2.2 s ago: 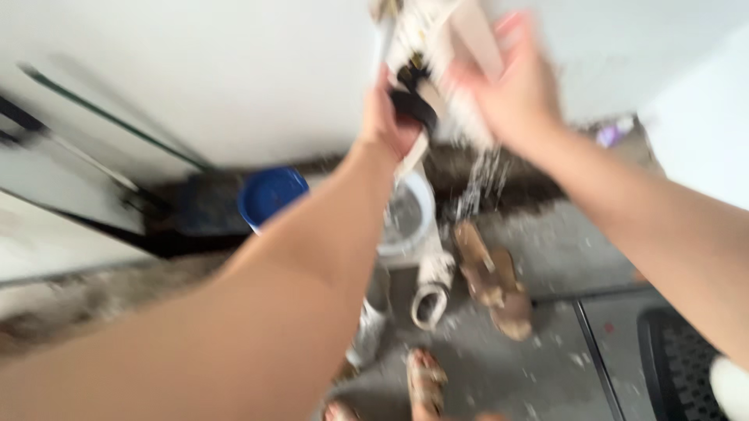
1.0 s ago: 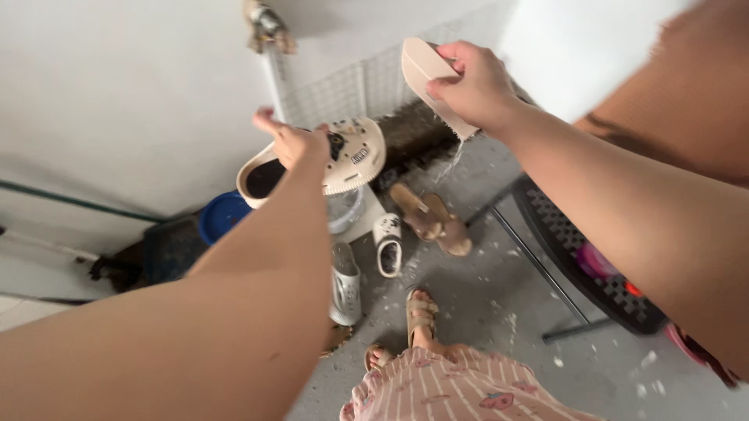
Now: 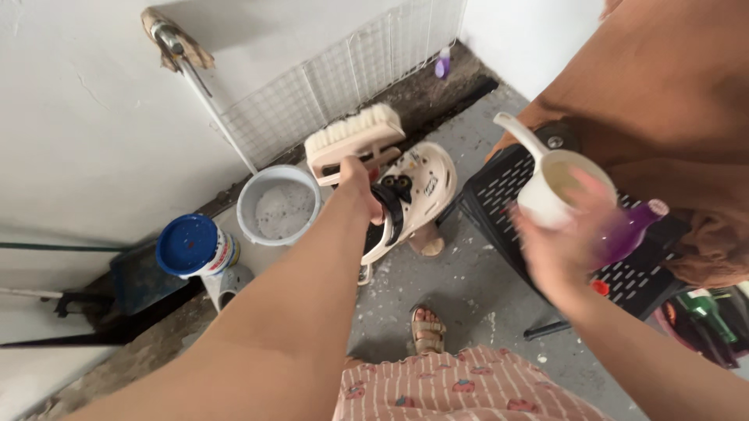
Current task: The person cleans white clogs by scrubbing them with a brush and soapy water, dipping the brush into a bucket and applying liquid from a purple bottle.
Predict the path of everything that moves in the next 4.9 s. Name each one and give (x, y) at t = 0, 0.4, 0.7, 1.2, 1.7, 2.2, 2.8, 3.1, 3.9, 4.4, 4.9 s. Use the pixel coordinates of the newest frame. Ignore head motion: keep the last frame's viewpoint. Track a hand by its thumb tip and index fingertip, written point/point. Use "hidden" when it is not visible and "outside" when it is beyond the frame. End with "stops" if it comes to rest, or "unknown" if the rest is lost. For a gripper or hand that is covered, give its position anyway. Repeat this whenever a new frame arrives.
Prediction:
white clog with black strap: (404, 205) (389, 201) (372, 219) (374, 219) (361, 186) (362, 164) (342, 202) (362, 199) (373, 210) (342, 223) (204, 235)
beige scrub brush: (353, 143) (324, 159) (299, 188) (286, 181) (241, 125) (234, 113) (257, 127) (289, 130) (304, 158) (266, 169) (20, 221)
purple detergent bottle: (620, 236) (619, 237) (598, 236) (520, 175) (403, 36) (373, 45) (535, 199) (631, 306) (569, 310) (569, 310) hidden
left hand: (357, 160)/(378, 166) (333, 177)/(366, 179) (308, 202)/(345, 200) (302, 199)/(340, 194) (253, 135)/(315, 152) (259, 130)/(307, 135) (269, 151)/(310, 162) (298, 157)/(332, 164) (309, 178)/(345, 182) (284, 195)/(305, 195) (83, 203)/(130, 212)
right hand: (515, 214)/(574, 179) (608, 221)/(691, 222) (600, 210)/(599, 220) (513, 174)/(547, 130) (443, 36)/(404, 25) (411, 28)/(363, 19) (540, 147)/(553, 116) (626, 243)/(624, 261) (595, 184)/(588, 161) (330, 191)/(290, 164) (88, 216)/(59, 201)

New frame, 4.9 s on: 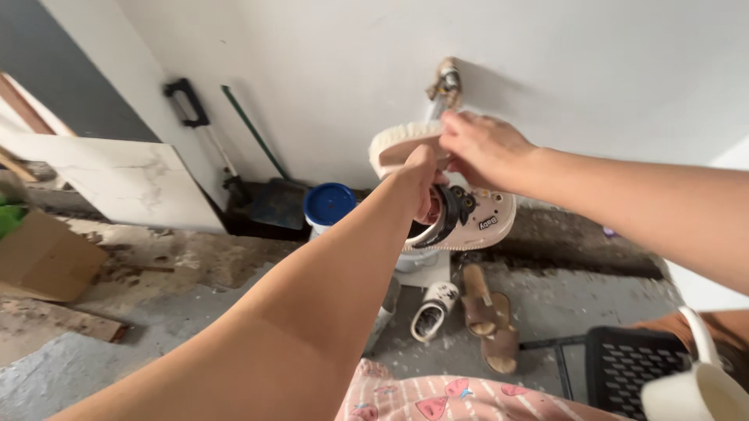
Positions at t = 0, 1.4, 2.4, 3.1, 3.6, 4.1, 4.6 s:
white clog with black strap: (462, 218) (369, 166) (415, 134) (349, 164) (306, 141) (284, 176) (313, 193)
beige scrub brush: (410, 145) (408, 141) (485, 103) (427, 171) (344, 151) (320, 139) (327, 128)
left hand: (429, 156)/(442, 177) (367, 132)/(325, 116) (408, 125)/(360, 70) (322, 139)/(318, 143) (283, 123)/(302, 124) (249, 158)/(270, 151) (288, 163)/(310, 167)
right hand: (447, 167)/(443, 151) (400, 158)/(421, 131) (474, 103)/(475, 94) (432, 140)/(427, 156) (344, 151)/(361, 133) (309, 158)/(330, 138) (306, 132)/(319, 114)

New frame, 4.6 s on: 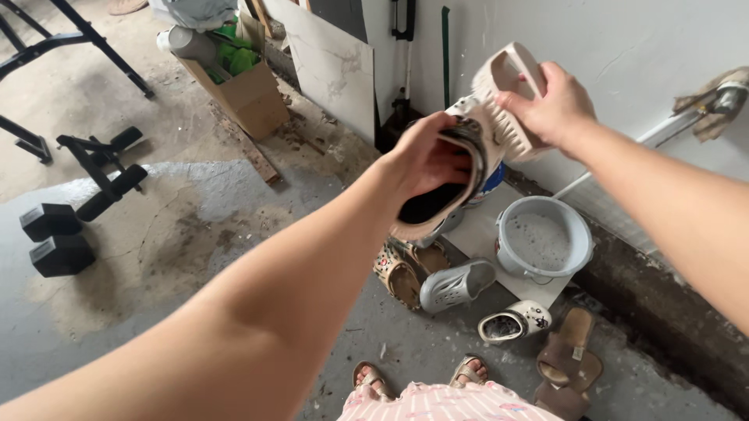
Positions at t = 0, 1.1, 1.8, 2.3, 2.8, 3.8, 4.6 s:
white clog with black strap: (456, 161) (441, 143) (446, 148) (493, 143) (584, 202) (607, 180) (597, 176)
beige scrub brush: (515, 99) (461, 90) (530, 104) (548, 122) (625, 128) (724, 141) (732, 134)
left hand: (451, 118)/(469, 133) (470, 162)/(463, 148) (462, 109)/(472, 125) (481, 90)/(525, 112) (586, 126)/(620, 149) (616, 110)/(642, 146) (647, 188)/(633, 195)
right hand: (491, 93)/(515, 80) (472, 115)/(474, 89) (523, 104)/(541, 80) (537, 126)/(568, 118) (618, 120)/(637, 120) (696, 150)/(724, 126) (709, 131)/(723, 115)

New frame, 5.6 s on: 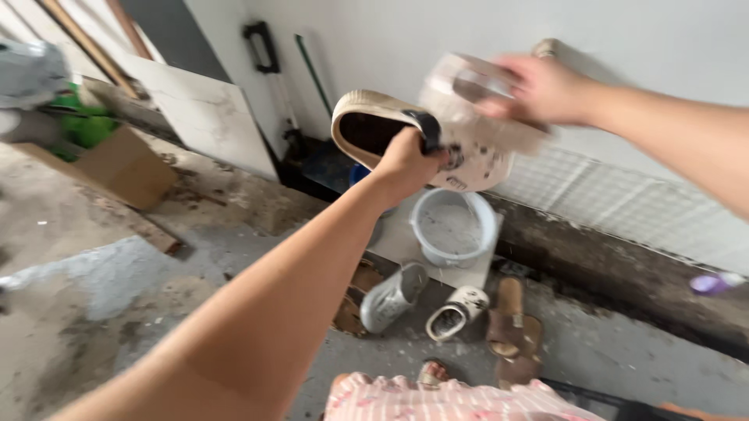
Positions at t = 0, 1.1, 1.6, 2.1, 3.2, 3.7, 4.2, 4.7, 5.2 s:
white clog with black strap: (427, 146) (421, 113) (414, 161) (374, 173) (267, 207) (274, 185) (307, 148) (299, 147) (295, 139)
beige scrub brush: (480, 99) (481, 61) (467, 91) (411, 103) (316, 133) (325, 119) (386, 90) (322, 128) (308, 131)
left hand: (446, 152)/(438, 144) (410, 91)/(414, 93) (408, 148)/(410, 146) (393, 163)/(396, 151) (304, 204)/(309, 191) (324, 184)/(327, 168) (281, 130)/(311, 132) (263, 115)/(313, 106) (242, 135)/(289, 103)
right hand: (484, 114)/(475, 79) (477, 23)/(504, 46) (467, 63)/(476, 78) (392, 112)/(410, 97) (292, 134)/(338, 135) (315, 129)/(351, 137) (389, 67)/(405, 89) (304, 143)/(331, 116) (303, 149)/(332, 120)

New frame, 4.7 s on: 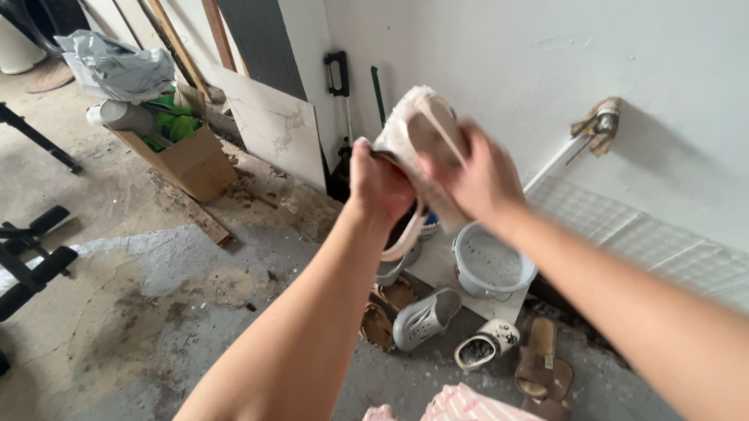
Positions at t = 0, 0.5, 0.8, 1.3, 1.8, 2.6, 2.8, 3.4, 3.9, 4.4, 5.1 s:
white clog with black strap: (400, 164) (395, 156) (395, 142) (402, 198) (369, 189) (373, 186) (372, 191) (338, 207) (353, 209) (373, 185) (366, 209)
beige scrub brush: (435, 150) (419, 151) (517, 187) (391, 150) (447, 143) (417, 142) (406, 150) (381, 148) (365, 158) (424, 124) (418, 178)
left hand: (377, 132)/(418, 128) (349, 148)/(393, 123) (381, 112)/(398, 115) (404, 224)/(410, 216) (373, 191)/(376, 180) (315, 150)/(389, 150) (333, 155)/(386, 149) (398, 197)/(397, 184) (333, 178)/(356, 163) (357, 177)/(366, 180) (381, 193)/(383, 193)
right hand: (419, 161)/(442, 139) (416, 167)/(440, 143) (503, 191)/(510, 192) (372, 165)/(392, 145) (445, 155)/(459, 143) (394, 171)/(447, 134) (387, 192)/(435, 149) (390, 187)/(380, 129) (373, 189)/(386, 150) (416, 132)/(433, 124) (414, 197)/(442, 169)

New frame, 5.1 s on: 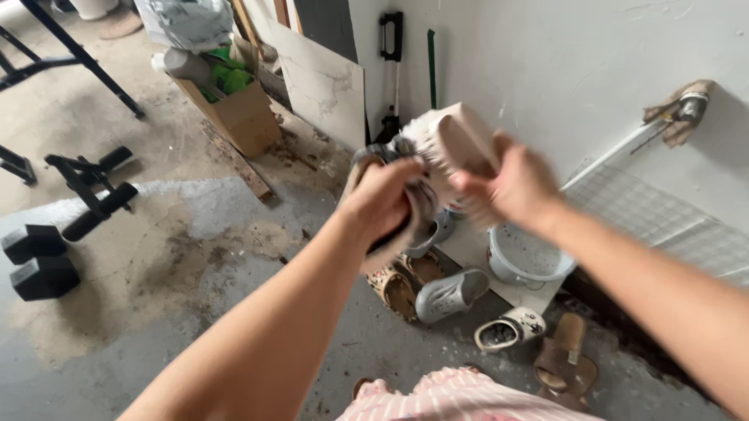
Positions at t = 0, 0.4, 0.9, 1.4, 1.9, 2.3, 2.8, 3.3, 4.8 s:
white clog with black strap: (404, 181) (422, 178) (436, 171) (408, 179) (401, 176) (406, 152) (415, 115) (408, 152) (487, 57)
beige scrub brush: (462, 154) (490, 146) (554, 113) (487, 149) (528, 172) (506, 116) (510, 155) (460, 170) (645, 57)
left hand: (421, 166)/(423, 167) (438, 168)/(435, 173) (443, 177)/(435, 173) (444, 189)/(442, 177) (417, 181)/(410, 178) (417, 151)/(415, 143) (396, 115)/(402, 113) (396, 154)/(410, 139) (454, 90)/(476, 94)
right hand: (456, 173)/(488, 148) (461, 160)/(485, 145) (535, 111)/(567, 113) (473, 164)/(498, 144) (519, 181)/(544, 175) (490, 132)/(508, 121) (497, 159)/(511, 144) (445, 176)/(476, 151) (563, 51)/(549, 55)

